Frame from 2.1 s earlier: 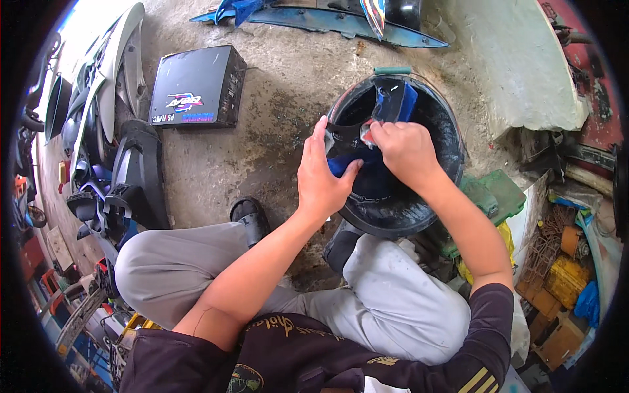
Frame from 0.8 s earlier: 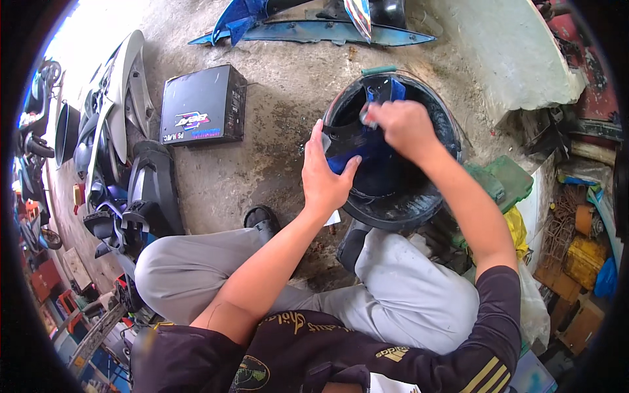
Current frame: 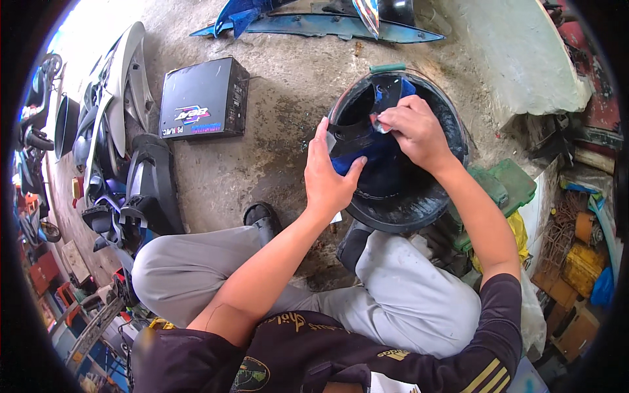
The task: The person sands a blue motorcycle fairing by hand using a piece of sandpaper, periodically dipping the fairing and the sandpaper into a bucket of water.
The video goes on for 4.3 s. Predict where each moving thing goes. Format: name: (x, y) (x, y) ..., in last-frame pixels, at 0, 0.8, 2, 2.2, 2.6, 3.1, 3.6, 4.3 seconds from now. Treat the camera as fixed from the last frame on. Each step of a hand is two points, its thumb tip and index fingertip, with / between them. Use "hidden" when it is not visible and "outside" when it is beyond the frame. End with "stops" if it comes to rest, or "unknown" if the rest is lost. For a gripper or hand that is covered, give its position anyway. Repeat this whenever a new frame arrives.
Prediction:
blue and black motorcycle fairing: (368, 140) (378, 135) (371, 131) (371, 129) (381, 131) (387, 124) (387, 124) (374, 135)
piece of red-brown sandpaper: (378, 122) hidden (399, 165) (412, 146) (410, 152) (399, 173) (402, 169) (387, 128)
left hand: (363, 161)/(325, 120) (360, 157)/(322, 118) (357, 157)/(318, 118) (358, 157)/(318, 116) (364, 157)/(343, 119) (391, 166)/(387, 160) (384, 164)/(378, 162) (363, 157)/(328, 112)
right hand: (394, 129)/(383, 118) (415, 160)/(412, 155) (403, 168)/(402, 159) (413, 155)/(415, 150) (407, 162)/(410, 150) (414, 180)/(411, 174) (405, 174)/(401, 160) (394, 131)/(394, 125)

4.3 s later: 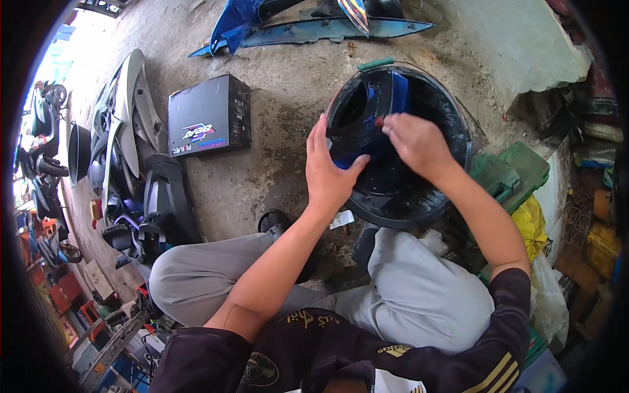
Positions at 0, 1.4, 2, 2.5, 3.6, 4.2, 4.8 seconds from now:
blue and black motorcycle fairing: (371, 132) (375, 135) (374, 134) (374, 134) (377, 134) (374, 133) (389, 123)
piece of red-brown sandpaper: (383, 124) (392, 117) (389, 115) (393, 108) (395, 103) (390, 123) (410, 98)
left hand: (363, 155)/(323, 115) (367, 157)/(327, 114) (366, 156)/(342, 119) (366, 155)/(341, 119) (366, 153)/(342, 116) (365, 153)/(341, 115) (368, 136)/(352, 98)
right hand: (390, 125)/(390, 120) (401, 119)/(392, 114) (402, 117)/(393, 114) (405, 115)/(392, 110) (405, 105)/(395, 101) (401, 119)/(393, 115) (415, 106)/(406, 96)

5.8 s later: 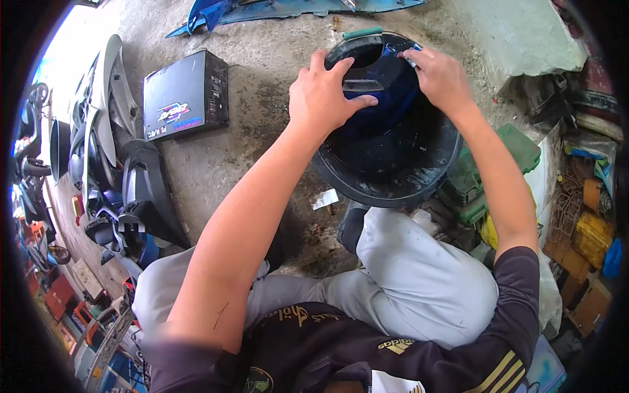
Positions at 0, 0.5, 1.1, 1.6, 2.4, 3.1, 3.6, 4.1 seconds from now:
blue and black motorcycle fairing: (379, 92) (380, 95) (380, 104) (376, 103) (376, 105) (377, 105) (381, 102) (375, 103)
piece of red-brown sandpaper: (406, 58) (399, 72) (402, 82) (381, 99) (402, 77) (385, 102) (411, 71) (396, 82)
left hand: (371, 102)/(347, 61) (371, 104)/(347, 68) (368, 112)/(346, 79) stops
right hand: (410, 74)/(399, 67) (408, 75)/(397, 69) (411, 85)/(400, 78) (402, 99)/(391, 91) (408, 88)/(397, 79) (397, 108)/(385, 98) (420, 82)/(408, 73) (408, 87)/(395, 79)

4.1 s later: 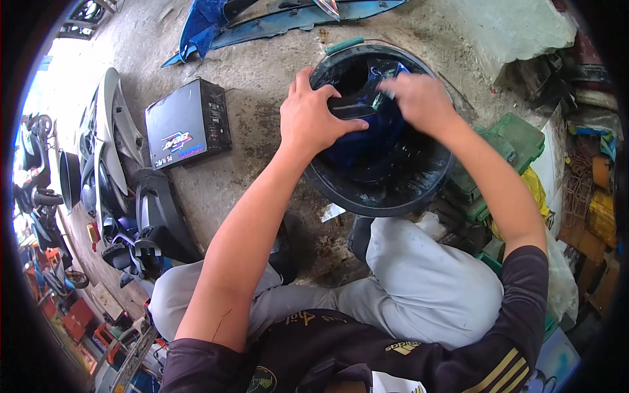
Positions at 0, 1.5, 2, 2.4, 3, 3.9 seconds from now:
blue and black motorcycle fairing: (368, 114) (359, 108) stops
piece of red-brown sandpaper: (386, 89) (372, 75) (362, 83) (366, 63) (367, 72) (367, 63)
left hand: (359, 126)/(333, 96) (347, 119)/(310, 90) (347, 119)/(313, 84) stops
right hand: (399, 94)/(385, 87) (379, 86)/(366, 80) (377, 81)/(364, 78) (378, 73)/(368, 68) (379, 79)/(372, 73) (375, 75)/(370, 67)

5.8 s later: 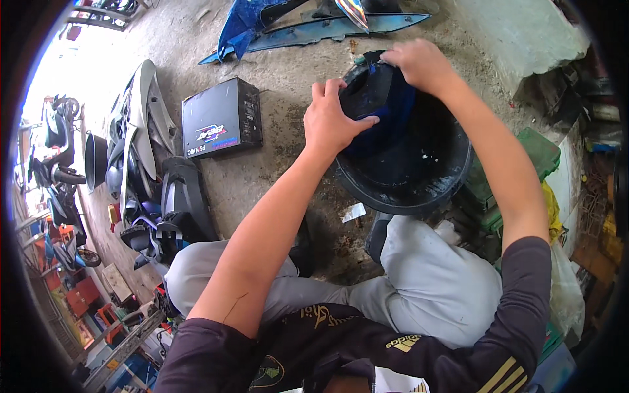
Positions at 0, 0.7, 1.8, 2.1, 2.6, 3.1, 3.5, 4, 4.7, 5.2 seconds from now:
piece of red-brown sandpaper: (385, 60) (401, 61) (400, 71) (399, 74) (396, 72) (394, 72) (384, 81) (384, 75) (376, 83) (372, 92)
right hand: (400, 64)/(387, 60) (413, 66)/(398, 62) (405, 86)/(397, 83) (403, 87)/(398, 85) (402, 84)/(398, 82) (402, 84)/(400, 80) (392, 88)/(394, 88) (385, 85)/(386, 85) (386, 86)/(387, 87) (383, 95)/(384, 94)

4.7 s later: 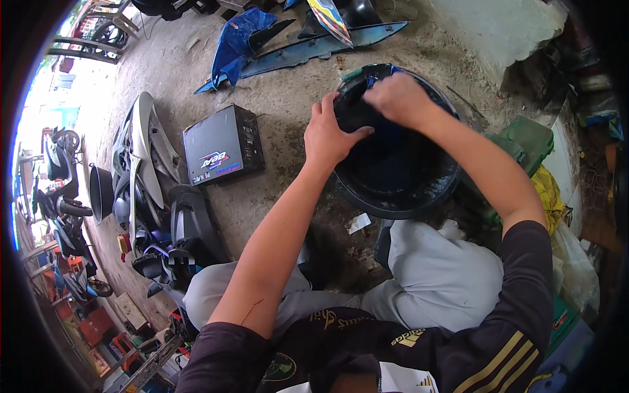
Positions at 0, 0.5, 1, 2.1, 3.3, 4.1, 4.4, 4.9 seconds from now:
piece of red-brown sandpaper: (368, 96) (365, 105) (367, 99) (377, 83) (377, 73) (379, 86) (385, 84) (388, 85)
right hand: (377, 98)/(378, 98) (375, 106)/(376, 106) (378, 106)/(379, 106) (381, 91)/(382, 92) (385, 77)/(381, 74) (388, 97)/(386, 95) (389, 99)/(390, 97) (394, 97)/(387, 92)

